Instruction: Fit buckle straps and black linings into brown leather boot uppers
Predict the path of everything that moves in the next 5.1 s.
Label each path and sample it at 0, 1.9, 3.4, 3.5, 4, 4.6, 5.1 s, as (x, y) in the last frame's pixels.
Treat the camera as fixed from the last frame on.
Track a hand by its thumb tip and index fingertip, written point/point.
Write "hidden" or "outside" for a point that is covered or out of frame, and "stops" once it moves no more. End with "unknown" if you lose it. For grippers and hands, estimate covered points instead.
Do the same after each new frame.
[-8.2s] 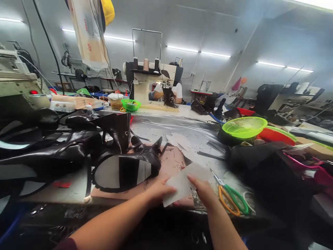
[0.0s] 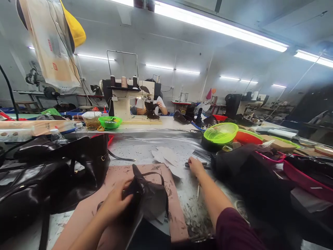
brown leather boot upper with buckle strap: (146, 200) (121, 243) outside outside outside (128, 248) (111, 229)
narrow black strip: (199, 165) (57, 249) hidden hidden hidden hidden hidden
left hand: (130, 192)/(132, 181) (59, 238)/(60, 233) (89, 233)/(93, 229) (101, 241)/(105, 232) outside outside (73, 221)/(76, 218)
right hand: (186, 160)/(186, 160) (138, 229)/(135, 215) outside outside outside/(133, 247) outside (151, 232)/(162, 236)

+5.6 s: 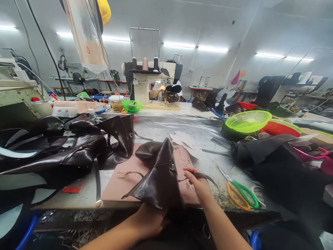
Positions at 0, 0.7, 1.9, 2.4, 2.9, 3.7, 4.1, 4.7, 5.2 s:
brown leather boot upper with buckle strap: (159, 177) (164, 171) (158, 176) (160, 176) (155, 177) (156, 179) (155, 177) (155, 175) (157, 177)
left hand: (169, 216)/(174, 203) (149, 156)/(149, 157) (154, 177)/(163, 174) (164, 188)/(173, 181) unknown
right hand: (186, 170)/(185, 167) (205, 151)/(200, 152) (169, 187)/(169, 185) (173, 186)/(171, 182) (161, 210)/(154, 214) (186, 180)/(179, 177) (173, 190)/(165, 191) (172, 205)/(165, 181) (179, 202)/(185, 198)

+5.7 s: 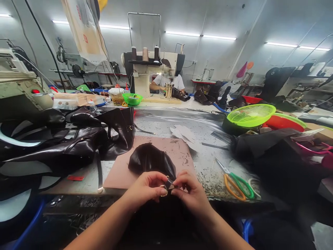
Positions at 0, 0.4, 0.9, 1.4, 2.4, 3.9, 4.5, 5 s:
left hand: (169, 193)/(168, 183) (169, 193)/(166, 182) (168, 188)/(164, 181) (169, 189)/(166, 184) (167, 196)/(167, 186) (165, 179)/(162, 191) (162, 176)/(159, 187) (162, 177)/(159, 189)
right hand: (172, 189)/(172, 184) (170, 194)/(168, 183) (172, 195)/(173, 198) (173, 193)/(175, 193) (169, 192)/(170, 189) (169, 196)/(166, 188) (163, 197)/(167, 194) (166, 197)/(170, 197)

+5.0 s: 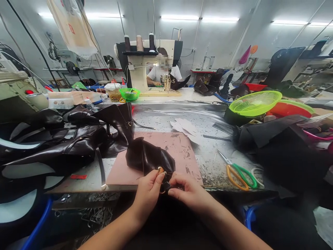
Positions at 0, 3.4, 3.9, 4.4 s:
brown leather boot upper with buckle strap: (152, 162) (192, 140) stops
black fabric boot lining: hidden (299, 230) outside (277, 123)
right hand: (167, 192)/(171, 193) outside/(330, 227) (329, 222)/(331, 221) (282, 191)/(289, 190)

